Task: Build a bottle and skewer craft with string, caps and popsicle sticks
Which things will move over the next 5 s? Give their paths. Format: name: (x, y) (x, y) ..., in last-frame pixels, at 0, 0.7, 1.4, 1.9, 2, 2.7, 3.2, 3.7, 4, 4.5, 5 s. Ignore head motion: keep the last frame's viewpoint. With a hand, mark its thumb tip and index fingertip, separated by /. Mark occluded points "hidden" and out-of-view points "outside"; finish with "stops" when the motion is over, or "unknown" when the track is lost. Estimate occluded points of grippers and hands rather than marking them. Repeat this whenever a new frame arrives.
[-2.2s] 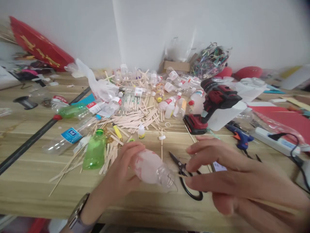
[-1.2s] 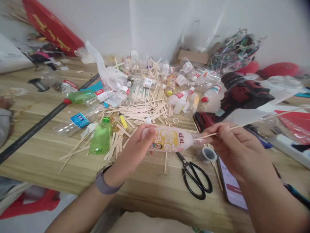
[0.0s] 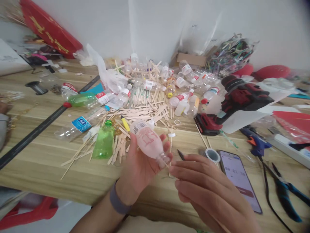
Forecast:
small frosted plastic bottle with pink and yellow label: (150, 142) (150, 131) (155, 132) (156, 131) (157, 131) (159, 134) (161, 135) (162, 136) stops
long wooden skewer: (203, 191) (234, 188) (253, 175) (264, 205) (273, 206) (269, 200) (281, 206) (282, 204) (283, 203) (278, 200) (285, 210)
left hand: (134, 131)/(155, 133) (135, 124)/(155, 123) (139, 124)/(162, 126) (142, 125)/(165, 125) (142, 125)/(165, 126) (143, 126)/(168, 127) (143, 127)/(169, 129) (145, 127)/(170, 129) stops
right hand: (181, 188)/(173, 189) (200, 159)/(190, 168) (193, 152)/(182, 154) (227, 173)/(216, 181) (231, 177)/(221, 180) (231, 175)/(218, 177) (255, 189)/(225, 183) (246, 177)/(229, 183) (242, 178)/(228, 182) (231, 170)/(221, 179) (245, 185)/(228, 187)

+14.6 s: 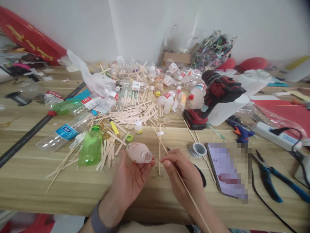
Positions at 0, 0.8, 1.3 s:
small frosted plastic bottle with pink and yellow label: (139, 153) (156, 144) (156, 144)
long wooden skewer: (186, 188) (164, 173) (208, 168)
left hand: (127, 150)/(146, 153) (157, 157)/(157, 160) (157, 158)/(154, 160)
right hand: (166, 159)/(161, 164) (152, 170)/(151, 173) (206, 159)/(195, 169)

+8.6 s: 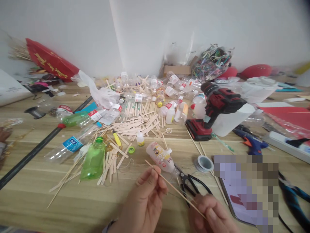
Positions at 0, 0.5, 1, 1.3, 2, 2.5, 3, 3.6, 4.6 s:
small frosted plastic bottle with pink and yellow label: (161, 157) (161, 157) (161, 157) (161, 157) (161, 157) (158, 164) (108, 181) (120, 200) (118, 208)
long wooden skewer: (182, 195) (179, 191) (181, 194) (180, 196) (198, 192) (200, 182) (183, 181) (173, 187) (168, 187)
left hand: (160, 171)/(156, 170) (158, 168)/(154, 168) (169, 176)/(167, 180) (170, 179)/(170, 190) (165, 176)/(167, 164) (149, 167)/(154, 157) (102, 201)/(111, 165) outside/(127, 181) outside/(129, 187)

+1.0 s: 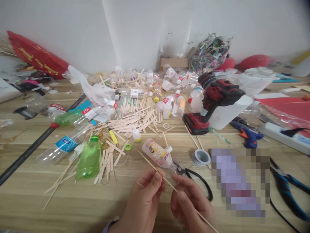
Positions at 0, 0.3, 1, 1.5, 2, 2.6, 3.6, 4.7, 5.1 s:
small frosted plastic bottle with pink and yellow label: (158, 153) (158, 153) (158, 153) (154, 160) (102, 180) (114, 200) (112, 209) (125, 212) (122, 208)
long wooden skewer: (177, 191) (176, 193) (195, 187) (196, 177) (179, 177) (169, 183) (165, 184) (170, 194) (169, 192)
left hand: (164, 174)/(163, 177) (165, 176)/(167, 187) (161, 173)/(164, 161) (146, 164)/(150, 153) (97, 201)/(106, 164) outside/(123, 180) outside/(125, 185) (117, 220)/(125, 220) (115, 217)/(124, 214)
right hand: (177, 186)/(170, 176) (166, 183)/(163, 193) (188, 181)/(186, 190) (194, 172)/(192, 182) (178, 170)/(182, 187) (162, 179)/(169, 190) (160, 179)/(166, 189) (166, 183)/(174, 199) (164, 184)/(170, 200)

